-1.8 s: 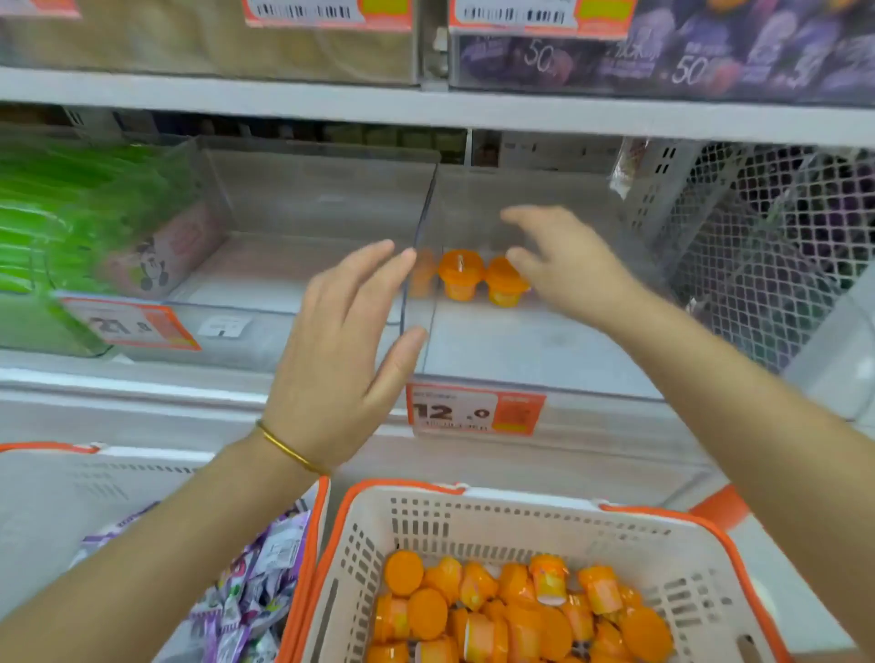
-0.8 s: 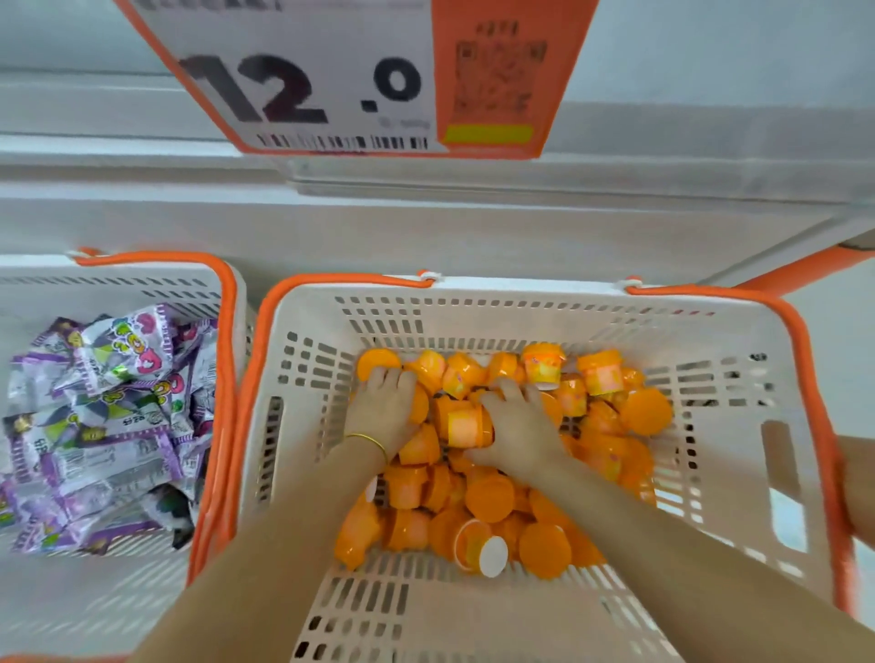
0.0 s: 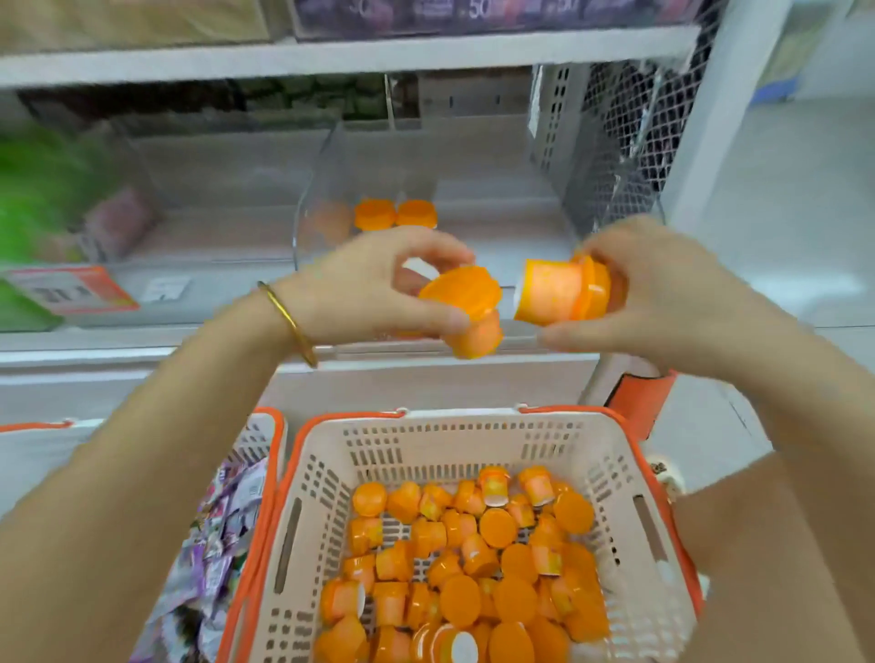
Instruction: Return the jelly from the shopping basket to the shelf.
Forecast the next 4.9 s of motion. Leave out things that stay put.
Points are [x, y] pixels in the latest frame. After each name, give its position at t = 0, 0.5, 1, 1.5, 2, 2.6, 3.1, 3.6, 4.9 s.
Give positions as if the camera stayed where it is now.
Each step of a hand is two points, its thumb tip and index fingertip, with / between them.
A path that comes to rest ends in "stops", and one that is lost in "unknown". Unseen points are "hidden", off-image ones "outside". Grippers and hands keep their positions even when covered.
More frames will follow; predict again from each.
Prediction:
orange jelly cup: [465, 309] [464, 220] [472, 228] [471, 223] [465, 232] [468, 216] [469, 205] [463, 211] hidden
pair of orange jelly cups: [565, 291] [528, 209] [506, 224] [504, 225] [502, 221] [503, 211] [523, 211] [520, 197] hidden
left hand: [477, 329]/[481, 255] [468, 237]/[460, 193] [486, 233]/[515, 194] [479, 228]/[492, 211] [463, 230]/[486, 212] [457, 224]/[462, 196] [479, 242]/[495, 194] [451, 246]/[455, 189] unknown
right hand: [537, 334]/[574, 286] [524, 218]/[523, 192] [521, 221]/[520, 188] [520, 236]/[526, 204] [493, 233]/[513, 207] [495, 229]/[503, 190] [523, 246]/[520, 214] [501, 239]/[514, 189] unknown

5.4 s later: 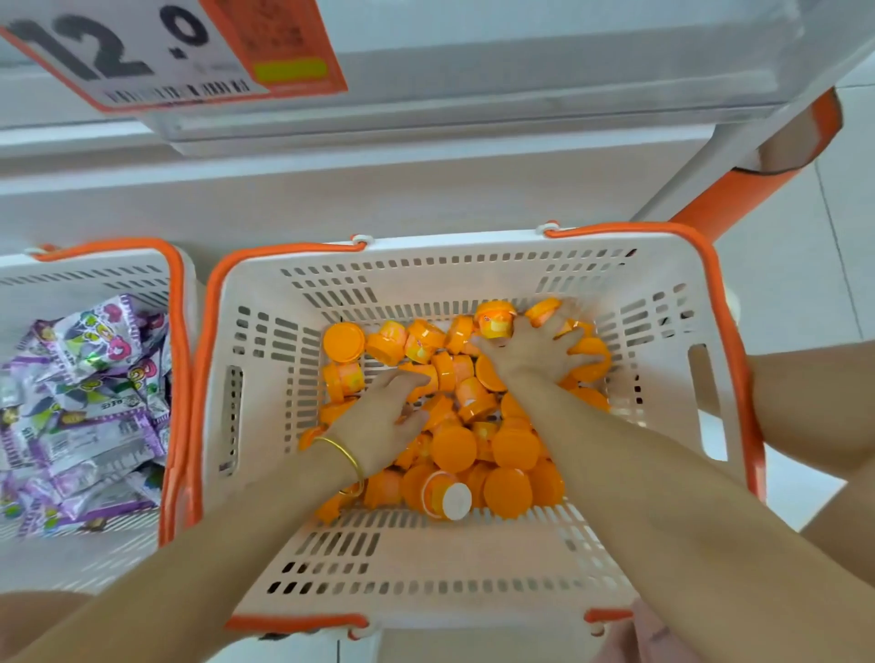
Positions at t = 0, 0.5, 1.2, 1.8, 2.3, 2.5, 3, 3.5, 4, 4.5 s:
pair of orange jelly cups: [417, 381] [418, 385] [406, 369] [415, 374] [412, 406] [416, 405] [425, 397] [423, 387] [382, 340] outside
pair of orange jelly cups: hidden hidden [588, 398] [588, 398] [559, 378] [559, 380] [561, 387] [551, 399] [571, 418] outside
left hand: [426, 407]/[431, 371] [432, 390]/[432, 358] [433, 388]/[425, 325] [453, 363]/[441, 339] [461, 403]/[435, 354] [466, 399]/[442, 355] [468, 397]/[448, 346] [477, 409]/[451, 340] [448, 385]/[432, 265] outside

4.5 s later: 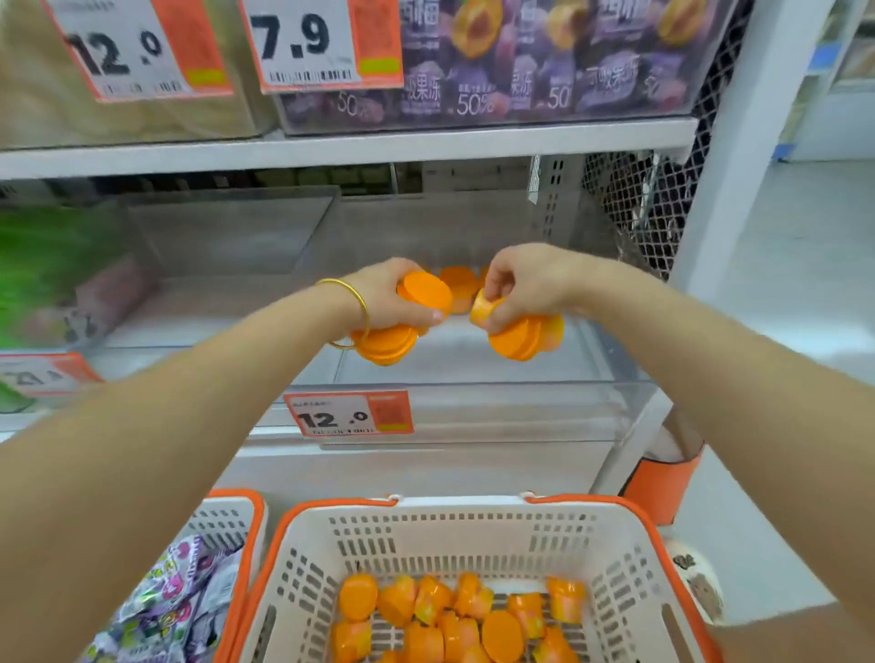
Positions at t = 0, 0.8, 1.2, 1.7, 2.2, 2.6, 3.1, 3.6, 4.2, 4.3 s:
pair of orange jelly cups: [405, 317] [404, 334] [414, 325] [398, 321] [396, 310] stops
pair of orange jelly cups: [514, 325] [472, 323] [478, 305] [483, 317] [474, 313] [481, 310] stops
orange jelly cup: hidden hidden hidden hidden hidden hidden [422, 642] [409, 641] [402, 636] [402, 635]
left hand: [447, 316]/[428, 273] [413, 355]/[399, 306] [401, 333]/[424, 290] [421, 350]/[425, 304] [421, 344]/[414, 288] [439, 356]/[450, 294] [470, 553]/[489, 519] [418, 655]/[430, 629] [417, 643]/[430, 619] [417, 642]/[428, 617]
right hand: [481, 328]/[481, 299] [452, 324]/[435, 284] [472, 291]/[473, 273] [488, 300]/[490, 280] [484, 326]/[467, 290] [504, 317]/[516, 279] [514, 545]/[510, 530] [499, 637]/[512, 583] [493, 649]/[491, 609] [492, 655]/[490, 610]

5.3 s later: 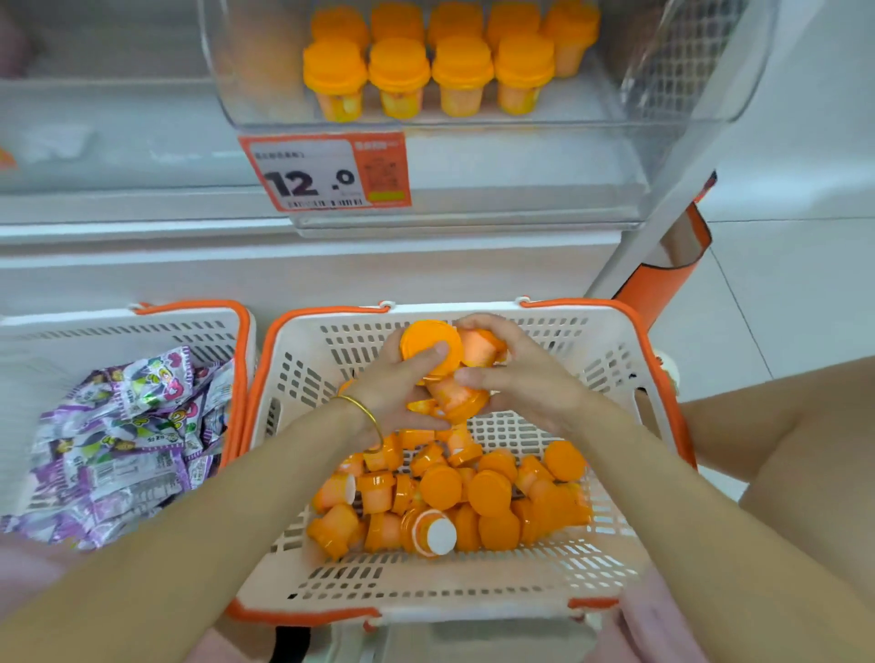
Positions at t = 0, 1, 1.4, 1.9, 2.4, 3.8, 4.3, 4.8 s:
orange jelly cup: [429, 349] [417, 39] [411, 132] [410, 151] [417, 142] [330, 99] stops
orange jelly cup: [459, 396] [520, 63] [498, 115] [511, 111] [401, 101] stops
orange jelly cup: [480, 347] [550, 19] [519, 72] [576, 112] [577, 77] hidden [582, 63] [582, 63]
left hand: [450, 341]/[434, 326] [444, 31]/[409, 47] [422, 106]/[400, 94] [495, 140]/[513, 99] [437, 137]/[462, 114] [379, 49]/[402, 7] [370, 401]/[377, 371] [418, 446]/[408, 400]
right hand: [453, 381]/[453, 325] [496, 46]/[514, 3] [478, 83]/[499, 77] [589, 108]/[574, 81] [600, 76]/[574, 76] [509, 50]/outside [449, 414]/[437, 378] [443, 446]/[409, 380]

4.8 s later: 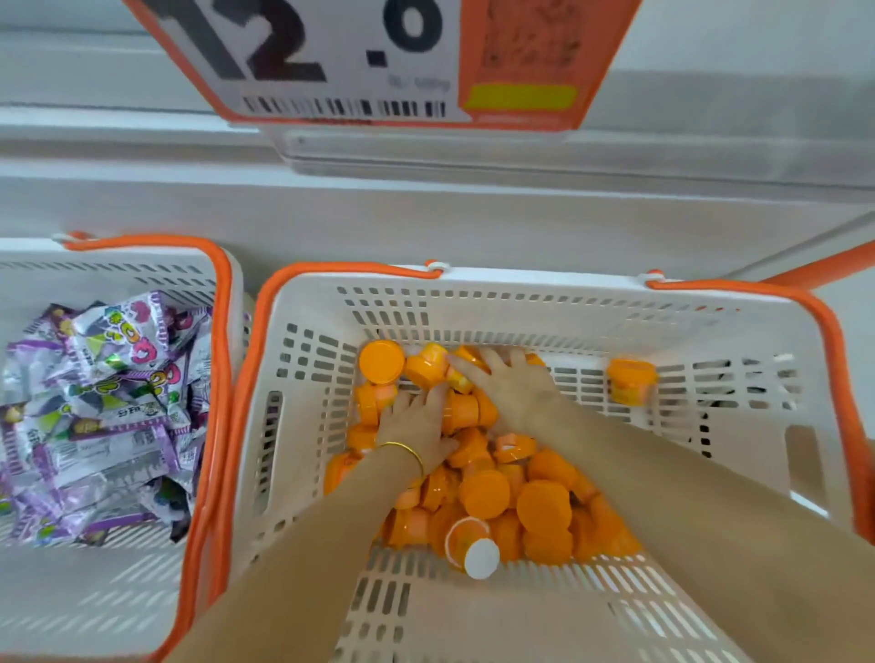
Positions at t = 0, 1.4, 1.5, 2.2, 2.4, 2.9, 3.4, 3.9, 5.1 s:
orange jelly cup: hidden [497, 406] [499, 404] [492, 396] [508, 377] hidden outside outside outside
orange jelly cup: hidden hidden hidden [458, 409] [465, 404] hidden hidden hidden outside
pair of orange jelly cups: hidden [519, 443] [521, 442] [549, 441] [562, 440] hidden outside outside outside
left hand: [457, 436]/[447, 375] [506, 424]/[482, 386] [509, 420]/[482, 385] [489, 407]/[464, 376] [506, 392]/[484, 354] unknown
right hand: [487, 436]/[451, 350] [513, 467]/[517, 413] [516, 467]/[519, 413] unknown

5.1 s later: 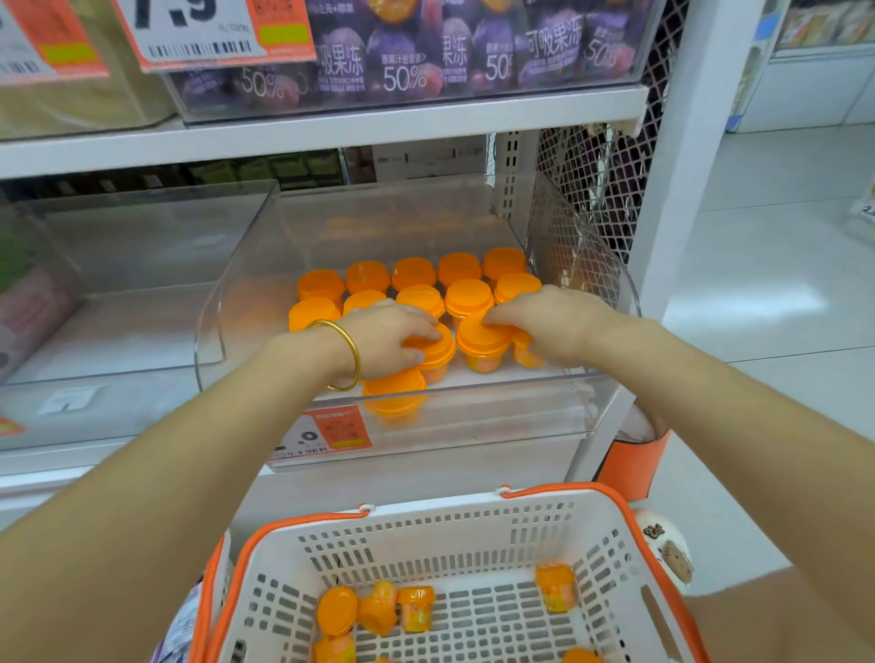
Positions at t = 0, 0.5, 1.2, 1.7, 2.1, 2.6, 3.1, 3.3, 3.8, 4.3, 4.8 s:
orange jelly cup: [395, 394] [395, 394] [398, 383] [280, 389] hidden hidden hidden [288, 394] stops
pair of orange jelly cups: hidden [354, 613] [354, 613] [354, 613] [354, 613] [381, 617] [385, 614] [394, 583] [364, 387] [401, 363] [384, 400]
handful of orange jelly cups: hidden [411, 610] [411, 610] [411, 610] [411, 610] [415, 637] [431, 638] [453, 604] [571, 412] [512, 334] [526, 372]
left hand: [425, 351]/[446, 330] [404, 365]/[429, 359] [273, 363]/[281, 317] [246, 359]/[280, 313] [323, 624]/[342, 591] outside/[363, 588] [390, 625]/[374, 581] [402, 591]/[391, 535] [404, 399]/[394, 305] [419, 373]/[429, 319] [388, 386]/[393, 365]
right hand: [530, 331]/[479, 314] [537, 315]/[513, 307] [394, 363]/[397, 341] [295, 401]/[309, 381] [399, 621]/[398, 580] [418, 645]/[411, 592] [415, 637]/[417, 582] [434, 601]/[434, 549] [538, 382]/[503, 357] [473, 326]/[474, 298] [488, 370]/[500, 337]

